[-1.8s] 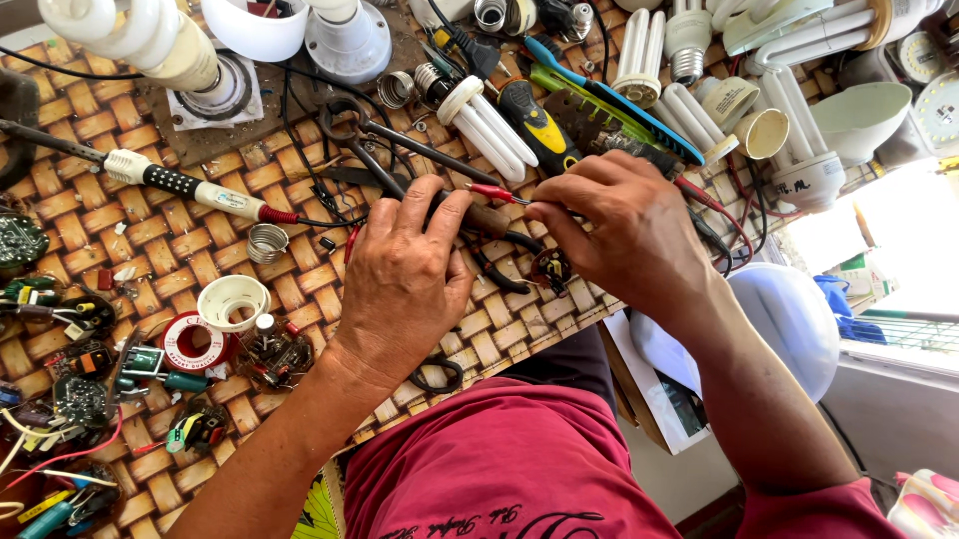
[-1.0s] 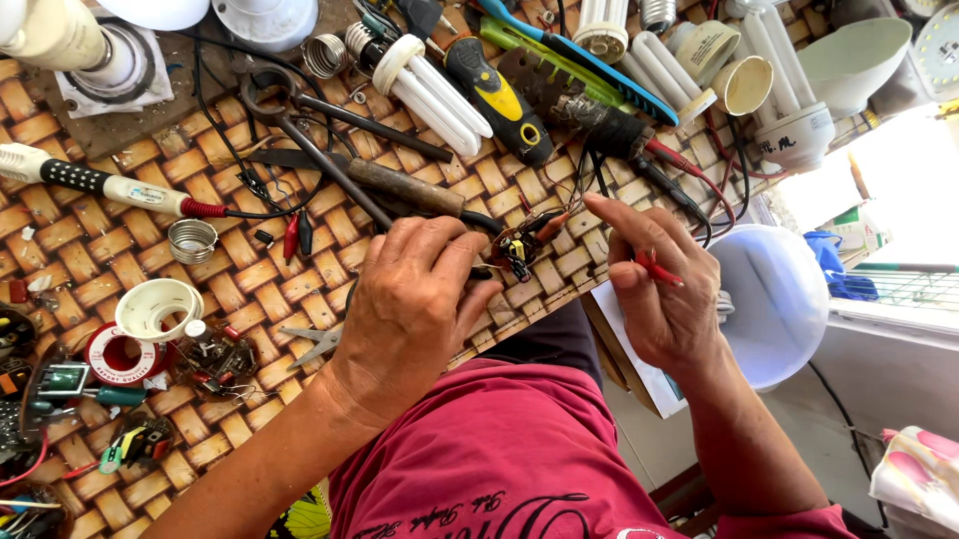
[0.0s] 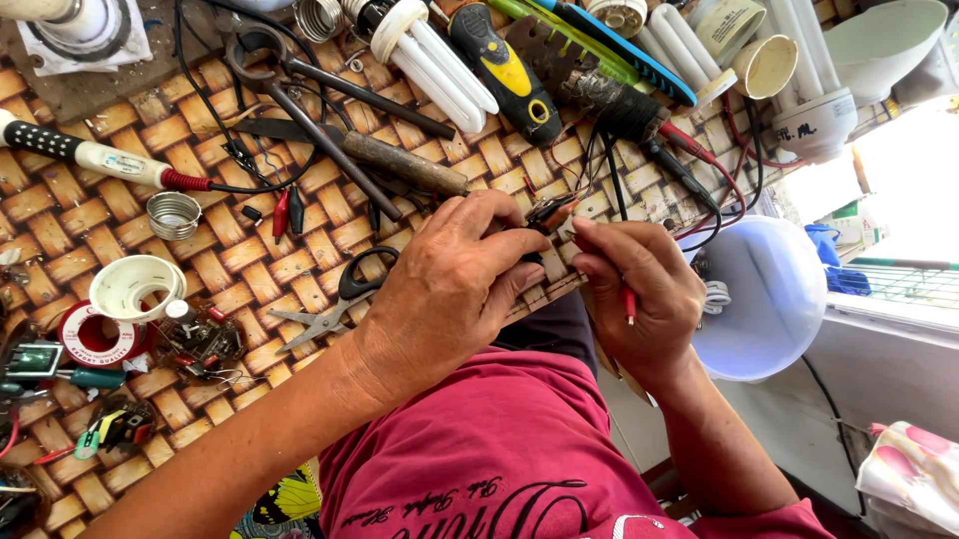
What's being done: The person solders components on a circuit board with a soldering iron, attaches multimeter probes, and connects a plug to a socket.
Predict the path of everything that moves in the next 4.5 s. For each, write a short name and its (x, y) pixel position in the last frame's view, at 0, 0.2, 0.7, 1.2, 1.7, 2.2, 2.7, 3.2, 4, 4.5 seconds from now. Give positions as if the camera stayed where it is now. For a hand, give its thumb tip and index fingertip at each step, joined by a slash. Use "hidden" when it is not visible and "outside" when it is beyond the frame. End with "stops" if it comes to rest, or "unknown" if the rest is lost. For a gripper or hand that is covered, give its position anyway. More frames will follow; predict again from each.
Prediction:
small round circuit board with yellow transformer: (533, 240) (535, 239) (533, 242) (532, 242) (537, 243) (526, 241) (529, 234) (532, 214) stops
red alligator clip: (587, 247) (573, 253) (560, 262) (557, 253) (558, 256) (578, 260) (588, 258) (578, 244) (534, 273) (534, 273)
red alligator clip: (629, 304) (622, 300) (606, 311) (601, 303) (594, 310) (663, 283) (646, 271) hidden hidden hidden
left hand: (536, 272)/(542, 244) (509, 254)/(538, 241) (519, 247)/(536, 244) (514, 248)/(536, 240) (510, 251)/(537, 240) (514, 276)/(508, 228) (500, 254)/(503, 248) (501, 233)/(516, 210) (505, 224)/(503, 211) (502, 221)/(502, 225)
right hand: (582, 252)/(585, 225) (568, 259)/(570, 239) (561, 261)/(562, 253) (565, 251)/(565, 247) (557, 259)/(558, 248) (616, 242)/(601, 215) (637, 287)/(600, 222) (579, 219)/(579, 215) (554, 236)/(540, 203) (558, 236)/(552, 214)

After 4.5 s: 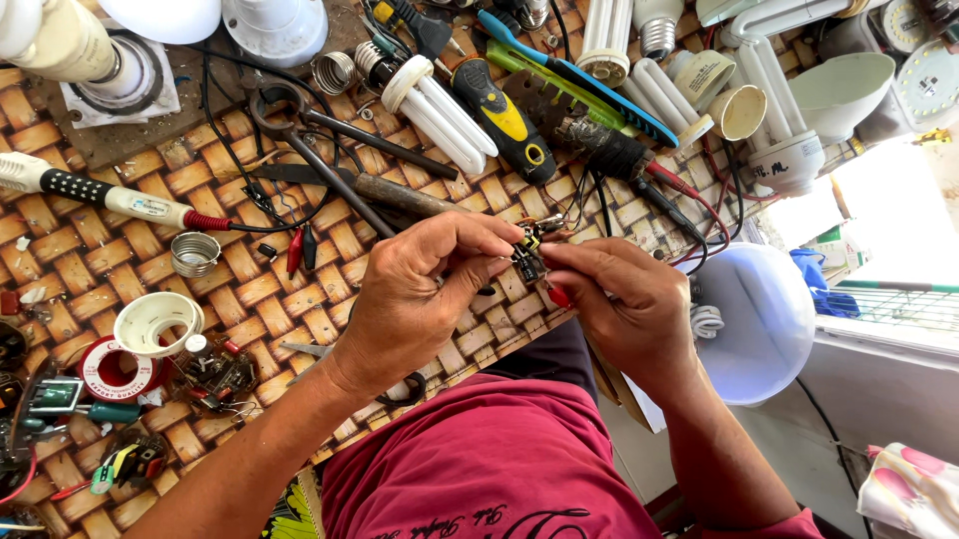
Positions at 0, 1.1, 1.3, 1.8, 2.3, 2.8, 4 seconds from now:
small round circuit board with yellow transformer: (526, 252) (527, 251) (525, 247) (521, 244) (521, 244) (521, 242) (505, 252)
red alligator clip: hidden (533, 260) (528, 259) (526, 258) (525, 258) (529, 260) (522, 279)
right hand: (555, 270)/(549, 250) (538, 262)/(533, 252) (533, 258)/(528, 253) (531, 257)/(525, 250) (531, 257)/(525, 252) (533, 268)/(531, 248) outside

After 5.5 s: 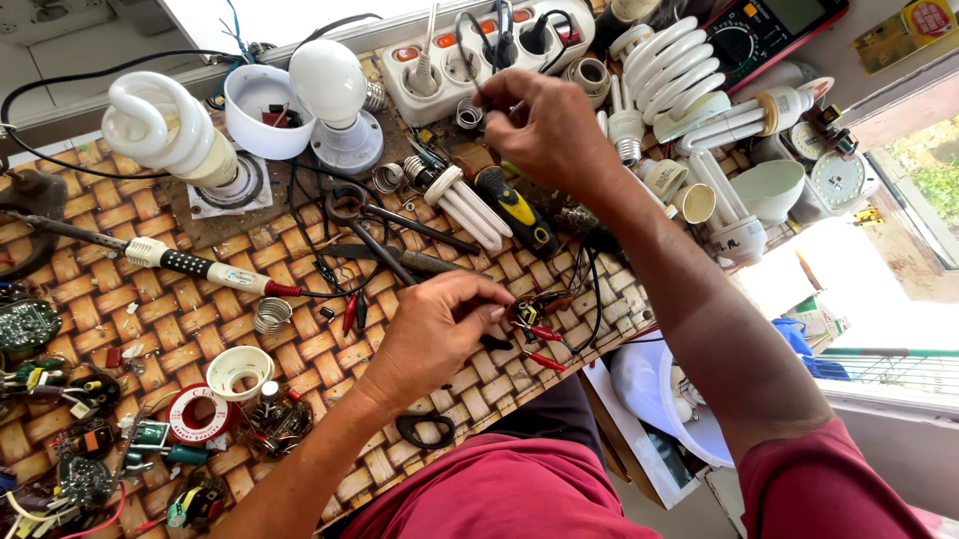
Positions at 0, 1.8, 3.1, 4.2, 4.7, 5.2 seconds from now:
black power plug: (502, 102) hidden (463, 59) hidden hidden hidden
left hand: (499, 309)/(511, 301) (453, 172)/(456, 172) (457, 174)/(460, 174) (460, 191)/(463, 191) (458, 189)/(461, 189) (501, 219)/(503, 215)
right hand: (492, 121)/(476, 108) (449, 45)/(476, 60) (448, 53)/(467, 63) unknown

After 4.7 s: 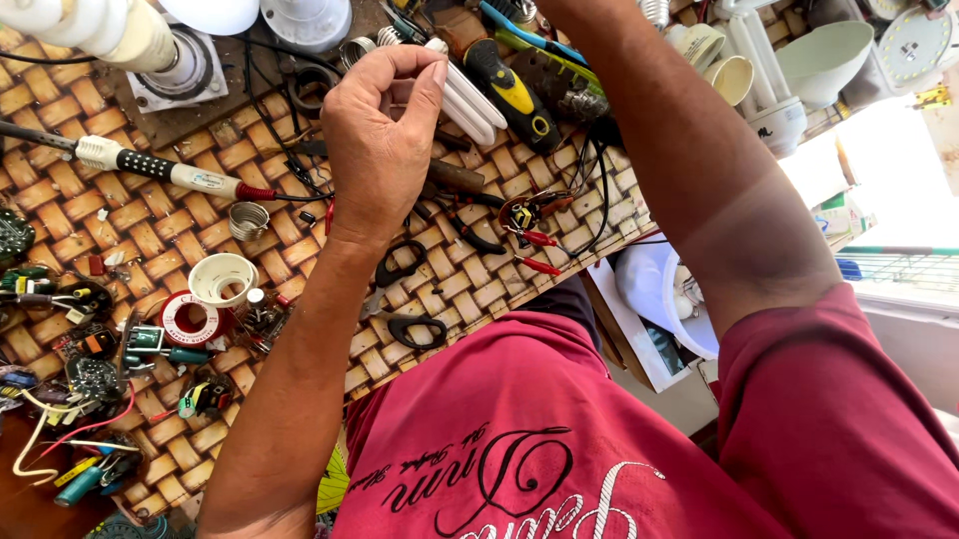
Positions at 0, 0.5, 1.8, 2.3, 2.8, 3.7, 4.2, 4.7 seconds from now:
small round circuit board with yellow transformer: (520, 216) (520, 216) (518, 206) (516, 198) (509, 195) stops
red alligator clip: (538, 265) (538, 265) (538, 265) (548, 234) (556, 225) (514, 235) stops
red alligator clip: (536, 237) (536, 237) (561, 222) (571, 234) (570, 230) hidden hidden hidden
black alligator clip: (545, 198) (545, 198) (545, 198) (545, 198) (545, 198) (529, 170) (537, 182) hidden
orange alligator clip: (557, 205) (557, 205) (557, 205) (557, 205) (557, 205) (557, 205) (557, 205) (530, 168)
left hand: (441, 64)/(446, 64) (490, 101)/(494, 96) (517, 215)/(519, 175) (516, 207)/(510, 168) (510, 205)/(505, 165) stops

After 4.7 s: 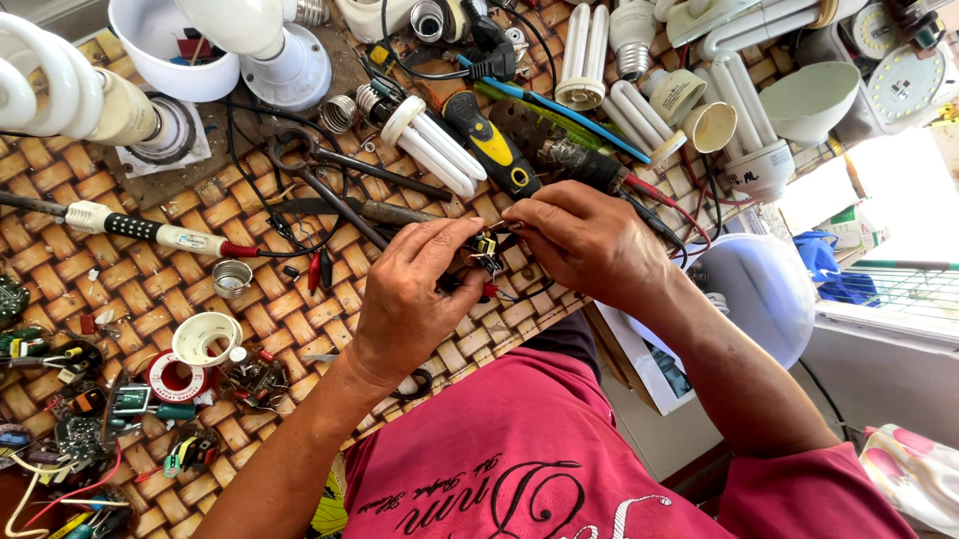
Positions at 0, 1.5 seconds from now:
right hand: (515, 225)/(507, 210) (526, 248)/(515, 220)

